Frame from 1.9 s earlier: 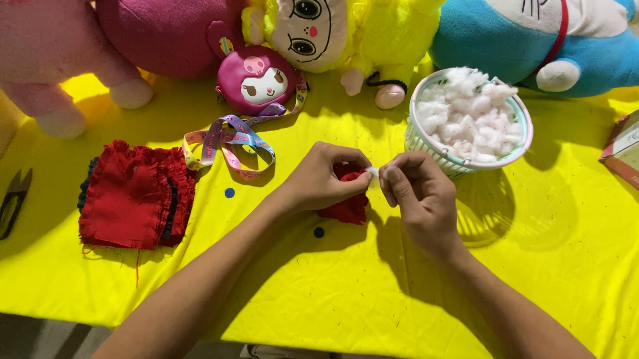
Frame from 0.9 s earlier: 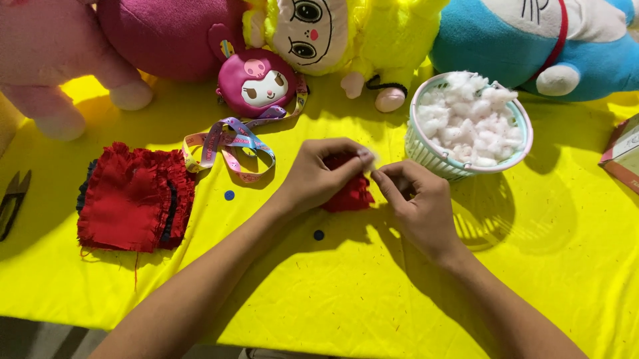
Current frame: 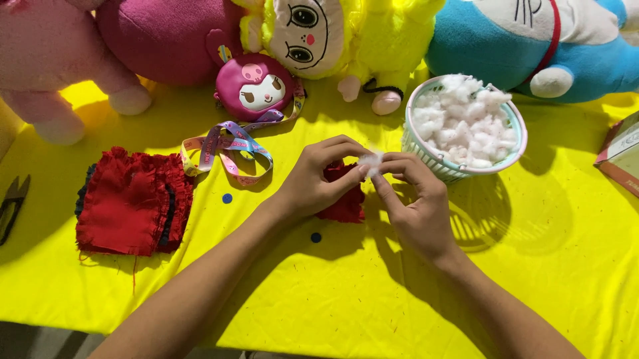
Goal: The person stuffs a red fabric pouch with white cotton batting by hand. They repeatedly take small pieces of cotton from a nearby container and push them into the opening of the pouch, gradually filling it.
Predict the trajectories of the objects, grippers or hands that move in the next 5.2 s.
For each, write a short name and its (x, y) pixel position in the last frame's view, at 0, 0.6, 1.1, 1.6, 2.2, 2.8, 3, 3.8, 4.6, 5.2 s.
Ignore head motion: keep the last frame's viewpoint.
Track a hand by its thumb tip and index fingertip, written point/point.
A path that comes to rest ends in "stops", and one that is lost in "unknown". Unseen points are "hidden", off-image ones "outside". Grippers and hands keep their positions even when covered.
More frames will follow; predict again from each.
red fabric pouch: (344, 195) (342, 188) (345, 192) (346, 194) (347, 188) (357, 181) (357, 179) (351, 168) (354, 172) (353, 177)
white cotton tuft: (370, 164) (376, 172) (379, 180) (378, 175) (387, 172) (389, 189) (397, 187) (404, 182) (401, 195) (385, 173)
left hand: (366, 168)/(373, 159) (356, 158)/(360, 160) (364, 168)/(367, 166) (364, 183)/(370, 174) (363, 167)/(365, 165) (370, 165)/(367, 156) (375, 182)/(368, 161) (365, 171)/(361, 158) (359, 158)/(361, 165) (363, 160)/(359, 166)
right hand: (373, 175)/(371, 169) (375, 180)/(384, 168) (376, 186)/(375, 172) (384, 174)/(380, 160) (391, 171)/(384, 163) (367, 192)/(369, 182) (373, 187)/(376, 177) (379, 178)/(380, 170) (376, 184)/(365, 165) (387, 174)/(394, 141)

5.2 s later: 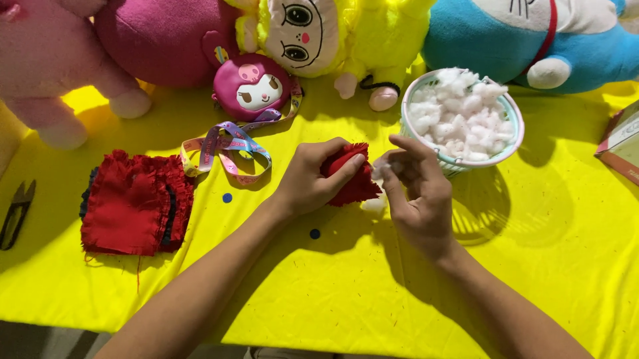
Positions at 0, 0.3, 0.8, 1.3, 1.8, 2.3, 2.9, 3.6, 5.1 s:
white cotton tuft: (381, 171) (382, 168) (370, 164) (372, 173) (369, 172) hidden hidden hidden hidden
left hand: (359, 158)/(356, 164) (360, 161)/(358, 162) (359, 163)/(365, 154) stops
right hand: (384, 171)/(389, 138) (374, 171)/(375, 155) (371, 176)/(372, 163) (373, 181)/(374, 151) (366, 180)/(362, 173) (346, 195)/(356, 196) (351, 195)/(360, 171) (344, 205)/(354, 185) (357, 177)/(363, 168)

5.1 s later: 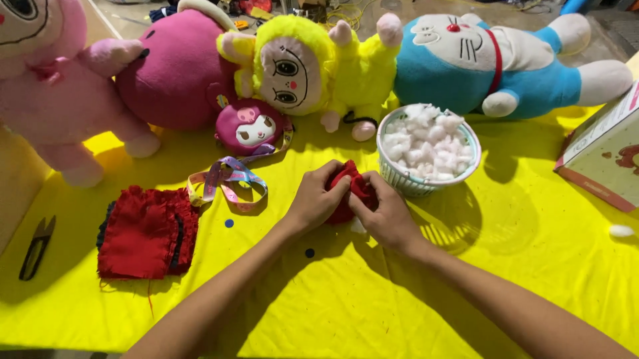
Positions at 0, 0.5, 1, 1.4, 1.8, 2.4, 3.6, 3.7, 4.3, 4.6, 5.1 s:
red fabric pouch: (348, 190) (345, 188) (345, 181) (347, 181) (340, 185) (343, 178) (324, 173) (320, 191) (336, 199) (337, 203) (337, 207)
white cotton tuft: (358, 225) (358, 225) (358, 225) (358, 225) (358, 225) (358, 225) (365, 200) (365, 187) (358, 178) (360, 179) (354, 184)
left hand: (348, 178)/(350, 178) (349, 174)/(348, 168) (355, 180)/(348, 178) (355, 177)/(345, 189) (350, 177)/(346, 183) (352, 186)/(345, 163) (325, 184)/(330, 162) (322, 180)/(332, 172) (350, 188)/(351, 178) (349, 198)/(350, 178) (350, 199)/(354, 184)
right hand: (345, 196)/(350, 189) (353, 186)/(352, 181) (356, 187)/(356, 170) (353, 186)/(350, 177) (350, 194)/(351, 185) (359, 186)/(355, 170) (356, 212)/(349, 193) (361, 195)/(356, 182) (367, 193)/(361, 176) (364, 195)/(361, 175) (358, 194)/(355, 177)

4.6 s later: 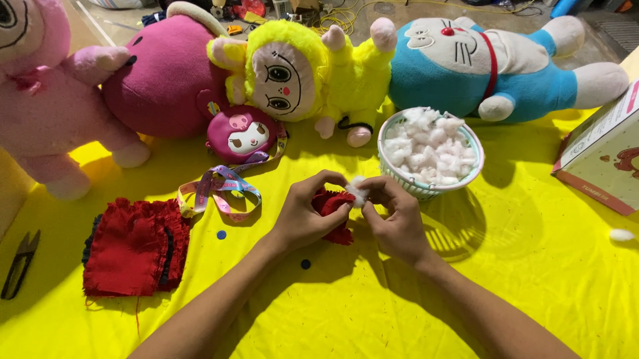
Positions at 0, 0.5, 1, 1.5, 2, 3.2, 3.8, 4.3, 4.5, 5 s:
white cotton tuft: (356, 190) (350, 195) (337, 183) (357, 201) (359, 205) (356, 208) (361, 201) (345, 205) (344, 201) (349, 201)
left hand: (346, 208)/(346, 188) (346, 210)/(350, 194) (335, 193)/(334, 185) (345, 189)/(344, 191) (343, 186)/(342, 186) (342, 183)/(345, 191) (343, 183)/(349, 188) (342, 183)/(342, 183) (340, 179)/(341, 179) (346, 187)/(348, 188)
right hand: (360, 205)/(357, 185) (354, 204)/(351, 186) (353, 199)/(357, 194) (370, 192)/(356, 167) (363, 199)/(353, 193) (358, 205)/(347, 195) (366, 200)/(356, 187) (350, 202)/(345, 197) (346, 210)/(342, 195) (349, 206)/(346, 209)

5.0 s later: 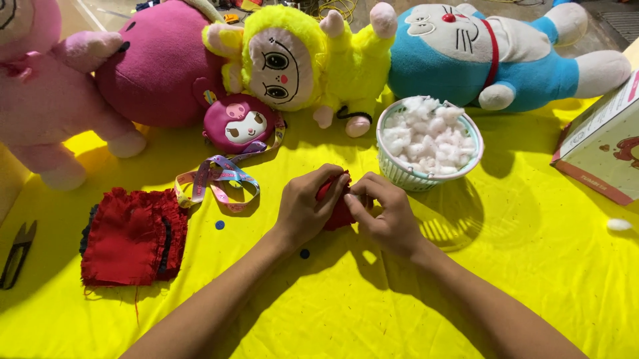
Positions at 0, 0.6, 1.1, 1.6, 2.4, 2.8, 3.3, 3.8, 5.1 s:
red fabric pouch: (340, 201) (337, 204) (337, 203) (336, 197) (339, 201) (337, 177) (319, 166) (325, 176) (323, 174)
left hand: (345, 177)/(347, 178) (343, 176)/(342, 176) (339, 175)/(339, 177) (331, 167)/(336, 172) (340, 174)/(345, 174) (337, 165)/(336, 168) (332, 162)/(305, 142) (346, 195)/(345, 162) (348, 197)/(335, 170)
right hand: (348, 197)/(344, 199) (350, 200)/(343, 189) (332, 208)/(336, 203) (340, 199)/(339, 191) (339, 208)/(338, 201) (351, 192)/(357, 167) (355, 189)/(350, 174) (350, 198)/(351, 173) (356, 183)/(353, 179)

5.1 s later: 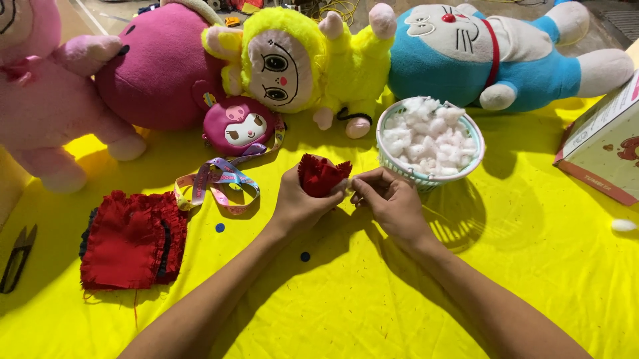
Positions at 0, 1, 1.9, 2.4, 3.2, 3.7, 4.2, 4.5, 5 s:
red fabric pouch: (323, 177) (320, 177) (327, 181) (329, 183) (338, 189) (340, 195) (336, 195) (338, 196) (335, 200)
left hand: (348, 199)/(335, 172) (344, 196)/(335, 168) (351, 197)/(341, 172) (352, 202)/(341, 170) (346, 196)/(356, 162) (340, 196)/(346, 148) (342, 185)/(346, 179) (339, 173)/(340, 174) (338, 173)/(340, 175)
right hand: (355, 185)/(353, 181) (353, 188)/(353, 183) (366, 192)/(353, 181) (365, 184)/(357, 170) (352, 197)/(346, 179) (359, 204)/(353, 193) (353, 191)/(344, 187) (378, 191)/(352, 176) (369, 180)/(378, 148)

